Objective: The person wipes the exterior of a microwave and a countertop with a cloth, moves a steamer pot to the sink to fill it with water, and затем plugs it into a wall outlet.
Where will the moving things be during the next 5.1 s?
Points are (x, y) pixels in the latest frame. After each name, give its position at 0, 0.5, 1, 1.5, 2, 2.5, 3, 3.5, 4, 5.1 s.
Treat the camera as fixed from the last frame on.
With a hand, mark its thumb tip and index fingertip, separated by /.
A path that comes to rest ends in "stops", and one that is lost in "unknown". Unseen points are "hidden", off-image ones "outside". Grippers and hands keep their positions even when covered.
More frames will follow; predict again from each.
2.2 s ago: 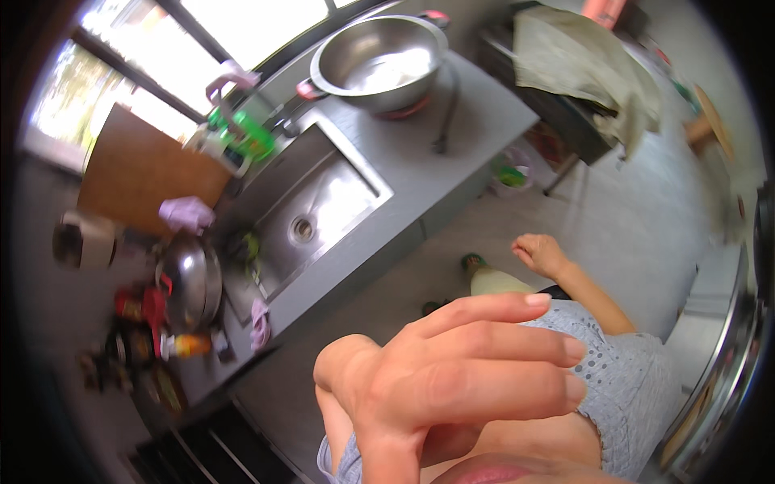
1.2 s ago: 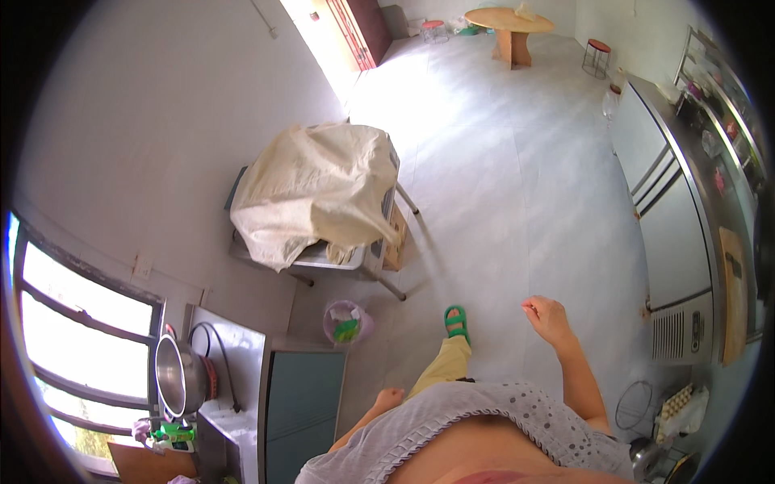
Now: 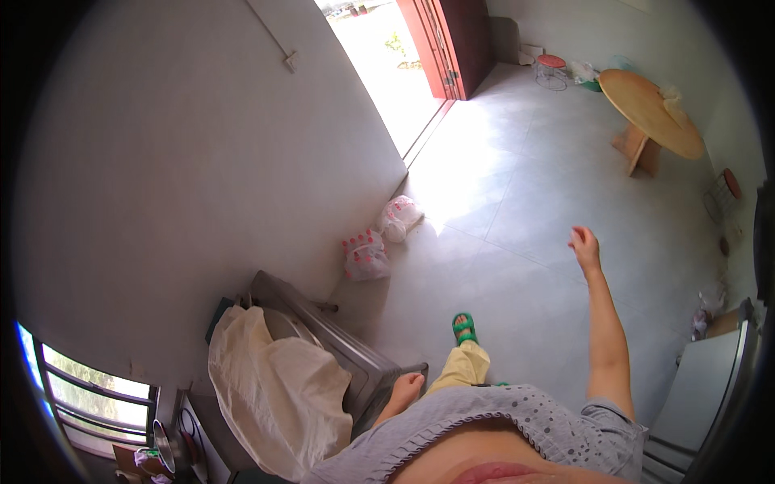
left hand: (420, 375)/(419, 375) (341, 148)/(338, 154) (291, 81)/(286, 86) (292, 80)/(288, 85) (284, 83)/(285, 90) (285, 83)/(285, 91) (313, 112)/(314, 119) (502, 179)/(508, 183) (525, 201)/(526, 201) (538, 282)/(532, 274)
right hand: (571, 237)/(569, 233) (537, 244)/(537, 246) (522, 142)/(523, 145) (462, 117)/(463, 120) (433, 115)/(433, 118) (411, 117)/(412, 120) (421, 116)/(423, 119) (381, 119)/(380, 123) (403, 169)/(401, 173) (442, 377)/(441, 384)

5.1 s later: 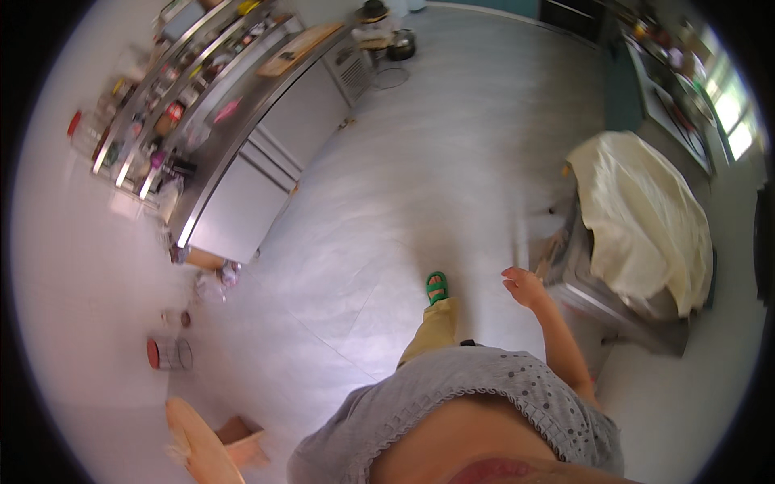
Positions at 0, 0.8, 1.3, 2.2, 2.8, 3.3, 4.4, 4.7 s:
left hand: (395, 371)/(400, 380) (411, 185)/(409, 191) (409, 203)/(408, 210) (409, 118)/(402, 123) (437, 83)/(432, 87) (457, 70)/(451, 73) (525, 45)/(524, 47) (549, 33)/(548, 35)
right hand: (506, 284)/(506, 277) (512, 137)/(511, 136) (498, 103)/(498, 102) (487, 120)/(489, 124) (519, 98)/(521, 102) (530, 66)/(532, 70) (623, 45)/(628, 42) (627, 47)/(633, 49)

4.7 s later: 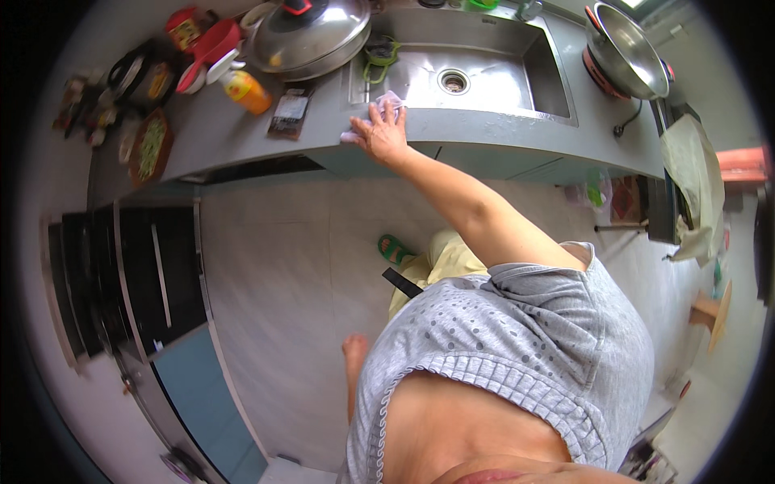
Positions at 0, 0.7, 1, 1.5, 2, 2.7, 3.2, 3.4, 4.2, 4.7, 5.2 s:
small lilac cloth: (378, 116) (595, 133) (509, 108) (453, 106) (465, 117) (465, 117) (465, 116) (462, 114) (455, 123) stops
dark foil packet: (289, 113) (289, 113) (289, 113) (289, 113) (299, 110) (284, 124) (286, 122) (285, 126) (271, 136) stops
left hand: (351, 335)/(353, 333) (366, 251)/(364, 250) (350, 228)/(350, 227) (289, 118)/(275, 114) (301, 118)/(290, 122) (296, 138)/(291, 132) (302, 129)/(295, 130) (300, 135)/(288, 142) (294, 229)/(288, 233) (224, 322)/(223, 323) (167, 340)/(169, 340)
right hand: (360, 138)/(355, 118) (589, 145)/(593, 135) (503, 132)/(502, 117) (476, 122)/(463, 106) (491, 139)/(485, 126) (484, 132)/(484, 119) (484, 132)/(481, 119) (480, 120)/(476, 108) (377, 129)/(361, 125) (241, 213)/(229, 212) (139, 258)/(135, 259)

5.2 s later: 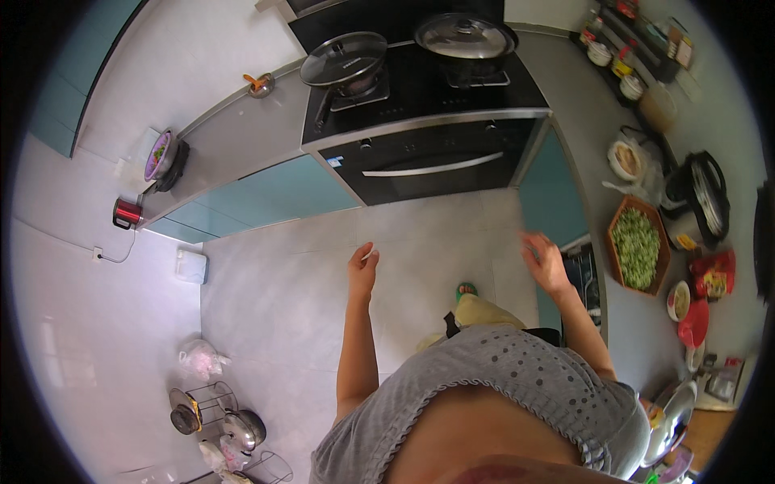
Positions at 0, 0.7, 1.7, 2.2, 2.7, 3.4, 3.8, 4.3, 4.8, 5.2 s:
glass lid: (344, 58) (344, 58) (269, 72) (269, 137) (279, 133) (261, 121) hidden hidden hidden hidden
black long-handled wok: (346, 70) (346, 70) (346, 57) (343, 66) (347, 69) (338, 73) (332, 99) (515, 156) (705, 342) (700, 340)
left hand: (376, 252)/(370, 243) (321, 137)/(334, 139) (348, 112)/(357, 116) (352, 107)/(354, 115) (354, 115)/(363, 118) (339, 120)/(335, 124) (295, 180)/(291, 189) (390, 305)/(411, 304) (602, 426)/(611, 421) (607, 462)/(616, 447)
right hand: (526, 251)/(523, 235) (354, 49)/(356, 36) (255, 73)/(258, 67) (257, 138)/(257, 133) (271, 134)/(271, 131) (344, 92)/(347, 85) (409, 387)/(416, 385) (499, 453)/(509, 449) outside (650, 465)/(644, 460)

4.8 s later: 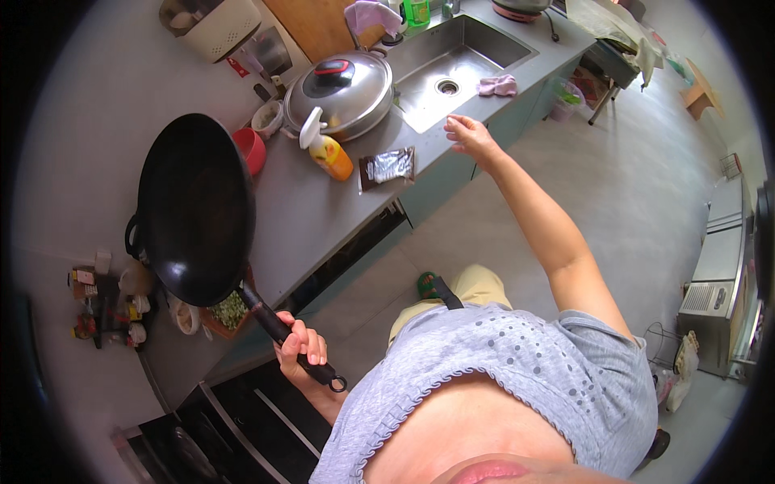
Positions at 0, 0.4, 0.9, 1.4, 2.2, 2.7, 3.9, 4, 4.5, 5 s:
black long-handled wok: (196, 209) (225, 151) (269, 162) (351, 227) (458, 159) (496, 44) (507, 48) (506, 48) (498, 61) (497, 187)
steel pot with domed red-handled lid: (339, 96) (339, 96) (339, 87) (395, 75) (540, 17) outside outside outside outside outside
left hand: (289, 338)/(287, 317) (330, 260)/(320, 248) (424, 206)/(404, 209) (537, 256)/(509, 258) (582, 220)/(564, 217) (600, 114)/(583, 111) (599, 100)/(586, 99) (598, 99)/(585, 98) (597, 107)/(582, 105) (591, 174)/(579, 180)
right hand: (448, 119)/(446, 118) (389, 60)/(394, 69) (366, 68)/(374, 76) (423, 61)/(430, 69) (556, 21)/(565, 31) outside outside outside outside (520, 51)/(517, 59)

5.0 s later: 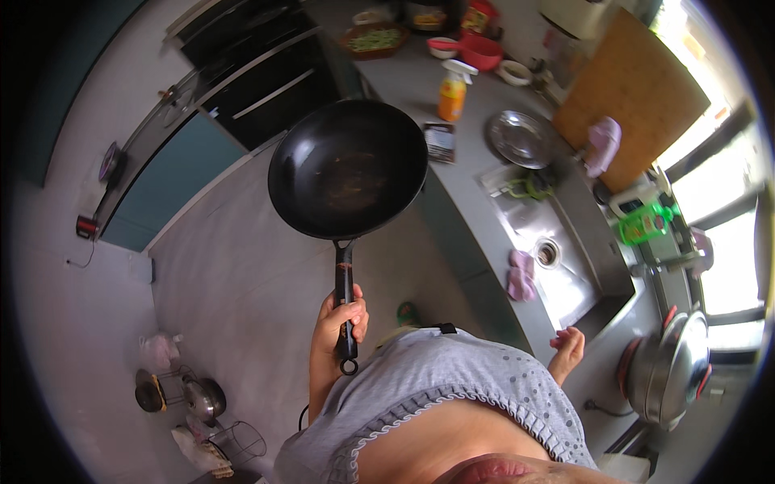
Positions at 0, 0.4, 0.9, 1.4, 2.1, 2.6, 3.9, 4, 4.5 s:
dark foil packet: (438, 142) (438, 142) (438, 142) (438, 142) (438, 142) (438, 142) (438, 142) (438, 142) (461, 155)
black long-handled wok: (348, 169) (250, 156) (208, 127) (197, 84) (206, 52) (211, 54) hidden hidden hidden
left hand: (356, 305)/(359, 294) (279, 253)/(281, 248) (231, 173)/(233, 175) (206, 114)/(208, 116) (211, 72)/(213, 72) (212, 78)/(214, 78) (344, 129)/(354, 131) (385, 145)/(401, 143) (460, 149)/(468, 155)
right hand: (576, 332)/(567, 329) (455, 227)/(457, 236) (343, 120)/(354, 126) (308, 87)/(314, 93) (301, 53)/(308, 60) (280, 77)/(282, 84) (306, 164)/(304, 175) (326, 161)/(324, 171) (367, 221)/(362, 223)

